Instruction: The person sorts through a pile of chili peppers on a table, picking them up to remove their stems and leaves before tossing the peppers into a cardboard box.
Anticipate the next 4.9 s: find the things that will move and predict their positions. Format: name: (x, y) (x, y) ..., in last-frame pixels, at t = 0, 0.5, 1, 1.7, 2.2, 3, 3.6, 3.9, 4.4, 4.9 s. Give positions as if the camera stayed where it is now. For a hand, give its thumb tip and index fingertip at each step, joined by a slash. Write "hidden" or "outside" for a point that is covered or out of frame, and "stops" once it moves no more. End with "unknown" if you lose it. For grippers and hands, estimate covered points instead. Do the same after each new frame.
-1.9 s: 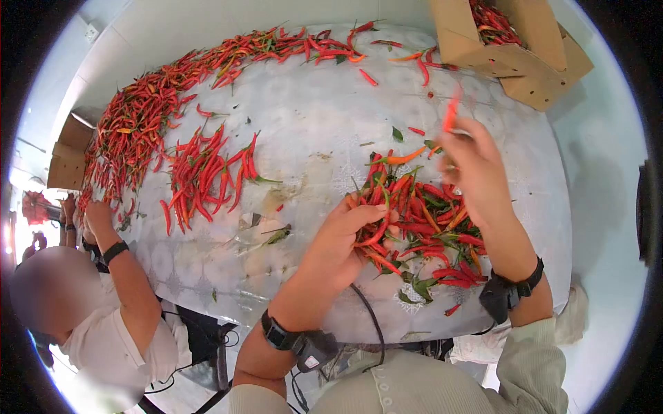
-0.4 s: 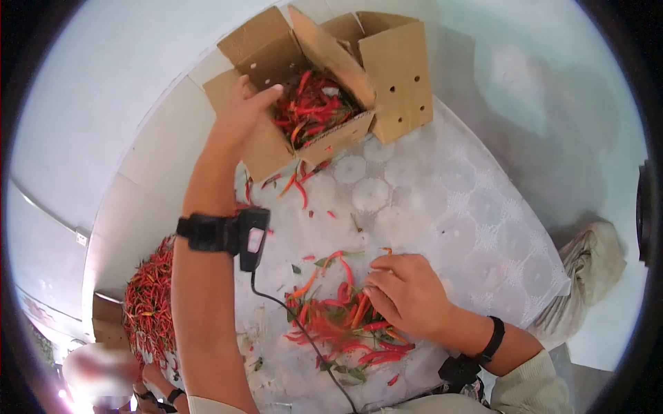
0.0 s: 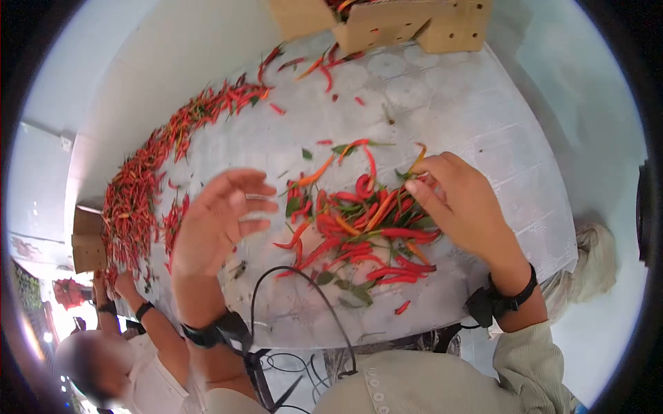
bunch of stemmed chili peppers: hidden hidden hidden (299, 242) (297, 238) (302, 245) (311, 248) (302, 244) (281, 252) (271, 250)
red chili pepper: hidden hidden (378, 231) (354, 193) (334, 215) (327, 235) (312, 235) (326, 207) (283, 259) (270, 255)
long red chili pepper: hidden hidden hidden hidden hidden hidden hidden (328, 258) (328, 258) (326, 241)
left hand: (237, 189)/(257, 175) (261, 238)/(263, 223) (302, 248)/(296, 242) (280, 225)/(297, 218) (280, 225)/(297, 212) (282, 225)/(300, 216) (290, 226)/(307, 215) (277, 223)/(297, 210) (263, 224)/(280, 207) (262, 220)/(275, 210)
right hand: (415, 191)/(426, 178) (367, 214)/(355, 179) (388, 228)/(386, 207) (360, 195)/(363, 180) (335, 206)/(337, 189) (328, 227)/(328, 204) (323, 249)/(322, 221) (339, 229)/(336, 202) (345, 237)/(345, 226) (361, 248)/(357, 234)

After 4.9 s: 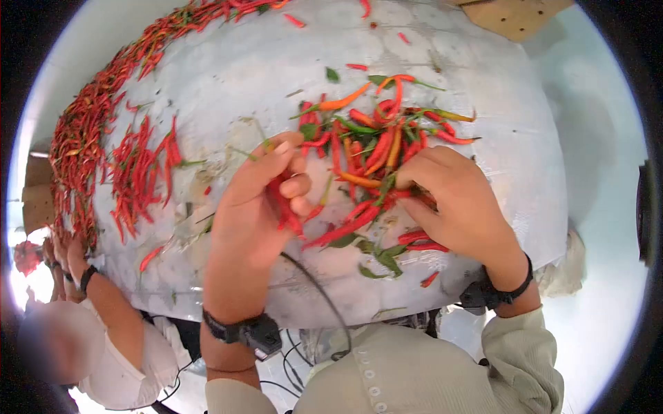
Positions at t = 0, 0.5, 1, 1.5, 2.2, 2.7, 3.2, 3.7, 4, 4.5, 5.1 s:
bunch of stemmed chili peppers: (282, 195) (302, 204) (268, 198) (236, 184) (285, 190) (302, 202) (341, 211) (319, 196) (321, 196) (319, 199) (320, 201)
red chili pepper: (280, 202) (299, 214) (265, 204) (230, 194) (274, 196) (295, 209) hidden hidden hidden hidden hidden
long red chili pepper: (384, 189) (389, 162) (288, 122) hidden hidden hidden hidden hidden hidden hidden hidden
long red chili pepper: (343, 229) (343, 229) (343, 229) (363, 243) (394, 149) (410, 116) (358, 222) (313, 192) (319, 186) (320, 186) (324, 183)
curved orange-red chili pepper: (314, 212) (314, 212) (314, 212) (314, 212) (319, 199) (322, 189) (368, 228) (340, 215) (344, 216) (339, 219) (339, 222)
stemless red chili pepper: hidden hidden hidden hidden hidden (425, 237) (425, 237) (425, 237) (430, 209) (421, 204) (407, 167)
left hand: (277, 146)/(296, 134) (318, 164)/(329, 156) (253, 148)/(278, 137) (292, 179)/(273, 169) (316, 186)/(316, 183) (309, 163)/(334, 161) (343, 172)/(368, 171) (332, 179)/(339, 159) (344, 184)/(348, 156) (339, 181)/(345, 161) (342, 187)/(347, 169)
right hand: (410, 205)/(412, 187) (427, 168)/(430, 151) (415, 169)/(427, 127) (387, 228)/(371, 212) (423, 170)/(441, 147) (453, 131)/(458, 110) (397, 198)/(401, 147) (449, 256)/(452, 212) (445, 225)/(440, 193) (432, 211)/(429, 190) (421, 164)/(405, 149)

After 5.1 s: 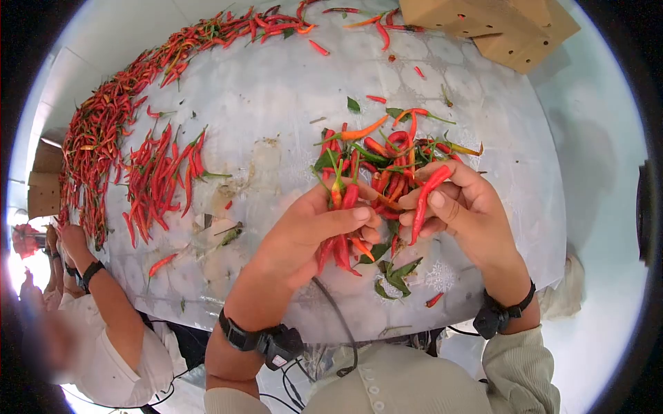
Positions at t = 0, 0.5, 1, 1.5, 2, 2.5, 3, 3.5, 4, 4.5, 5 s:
bunch of stemmed chili peppers: (342, 224) (353, 225) (347, 224) (341, 220) (352, 218) (351, 224) (325, 217) (360, 220) (337, 222) (350, 226) (318, 216)
stemless red chili pepper: (425, 198) (405, 153) hidden hidden hidden hidden hidden hidden hidden hidden hidden
red chili with orange tip: hidden hidden hidden hidden (445, 163) (423, 181) hidden hidden hidden hidden hidden
yellow-green chili pepper: (463, 150) (463, 150) (463, 150) (463, 150) (463, 150) (463, 150) (463, 150) (444, 177) (424, 204) (381, 218) hidden
left hand: (364, 212)/(367, 195) (370, 205)/(378, 201) (361, 203)/(368, 195) (351, 201)/(360, 187) (351, 188)/(370, 192) (354, 194)/(373, 198) (317, 174)/(336, 170) (351, 187)/(372, 184) (344, 187)/(359, 185) (348, 179)/(376, 175) (309, 171)/(337, 172)
right hand: (434, 194)/(420, 180) (433, 113)/(421, 110) (309, 99)/(311, 85) (463, 160)/(466, 139) (455, 182)/(452, 152) (450, 175)/(438, 144) (430, 192)/(438, 169) (402, 208)/(409, 180) (429, 182)/(435, 165) (397, 197)/(392, 173) (373, 168)/(374, 160)

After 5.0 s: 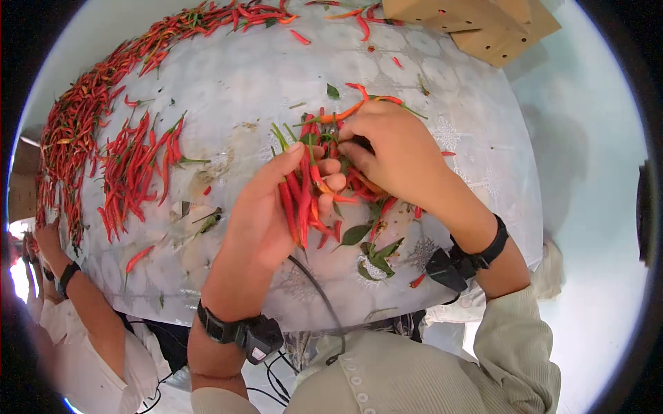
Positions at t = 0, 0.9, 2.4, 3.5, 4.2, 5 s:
bunch of stemmed chili peppers: (301, 195) (301, 198) (314, 198) (313, 197) (306, 200) (326, 202)
yellow-green chili pepper: hidden hidden hidden (324, 216) (312, 214) (338, 225)
short red chili pepper: hidden hidden hidden (420, 169) (426, 163) (374, 185)
left hand: (294, 149)/(320, 151) (304, 161)/(316, 159) (310, 176)/(324, 151) (320, 192)/(325, 165) (315, 179)/(323, 160) (354, 186)/(346, 163)
right hand: (354, 148)/(356, 141) (403, 115)/(405, 92) unknown

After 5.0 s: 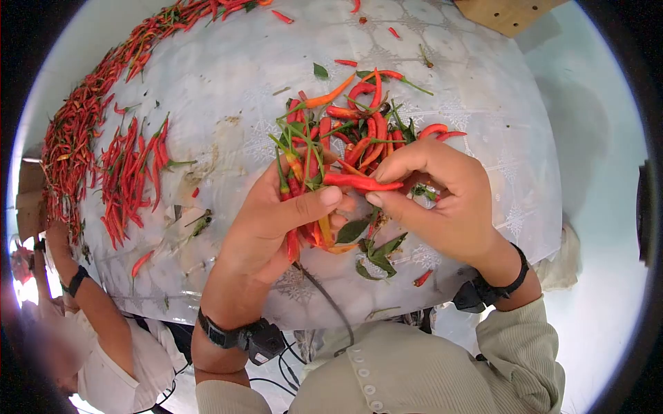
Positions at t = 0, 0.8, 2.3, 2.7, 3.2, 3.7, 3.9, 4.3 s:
orange chili pepper: (329, 96) (329, 96) (329, 96) (353, 107) (348, 142) (353, 168) (468, 48) (129, 240)
bunch of stemmed chili peppers: (307, 204) (268, 195) (277, 195) (291, 198) (277, 190) (280, 192) (288, 195) (294, 200)
yellow-green chili pepper: (325, 228) (279, 190) (276, 199) (286, 213) (281, 212) (276, 211) (282, 203) hidden
short red chili pepper: (362, 182) (412, 78) hidden hidden hidden hidden hidden hidden
left hand: (335, 187)/(331, 155) (269, 159)/(284, 154) (280, 159)/(300, 160) (301, 173)/(313, 162) (290, 156)/(294, 146) (291, 163)/(298, 154) (288, 161)/(306, 155) (301, 172)/(321, 175)
right hand: (381, 200)/(384, 180) (413, 88)/(423, 79) (438, 129)/(430, 114) (393, 141)/(396, 127) (411, 150)/(406, 142) (393, 194)/(383, 175) (469, 86)/(454, 82) (230, 60)/(214, 53)

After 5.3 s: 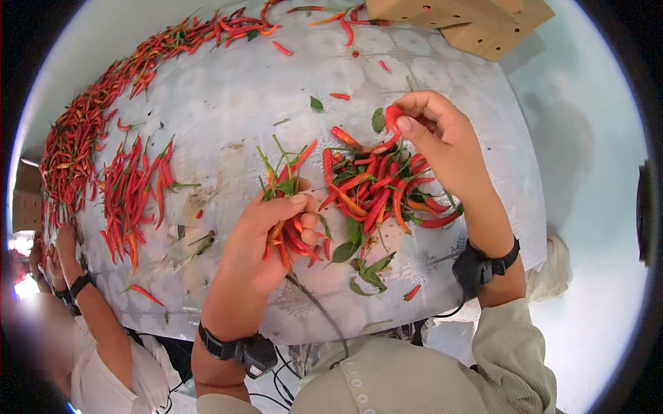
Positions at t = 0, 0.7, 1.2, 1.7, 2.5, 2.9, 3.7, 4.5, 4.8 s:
bunch of stemmed chili peppers: (286, 217) (286, 217) (282, 217) (283, 217) (288, 215) (295, 217) (283, 207) (294, 214) (300, 212)
curled red chili pepper: (393, 119) (434, 80) hidden hidden hidden hidden hidden hidden hidden
red chili with long stem: hidden hidden hidden (376, 142) (381, 153) (330, 191) (317, 203) (319, 208) (376, 113)
left hand: (295, 198)/(304, 185) (283, 185)/(300, 185) (275, 182)/(293, 171) (281, 186)/(299, 172) (289, 190)/(300, 169) (312, 199)/(313, 174) (310, 202)/(295, 174) (323, 204)/(307, 178) (316, 205)/(312, 175)
right hand: (398, 121)/(397, 110) (442, 90)/(433, 91) (370, 141)/(368, 119) (394, 150)/(394, 140) (388, 153)/(389, 129) (353, 202)/(351, 175) (341, 234)/(345, 211) (346, 220)/(350, 206) (397, 126)/(394, 128)

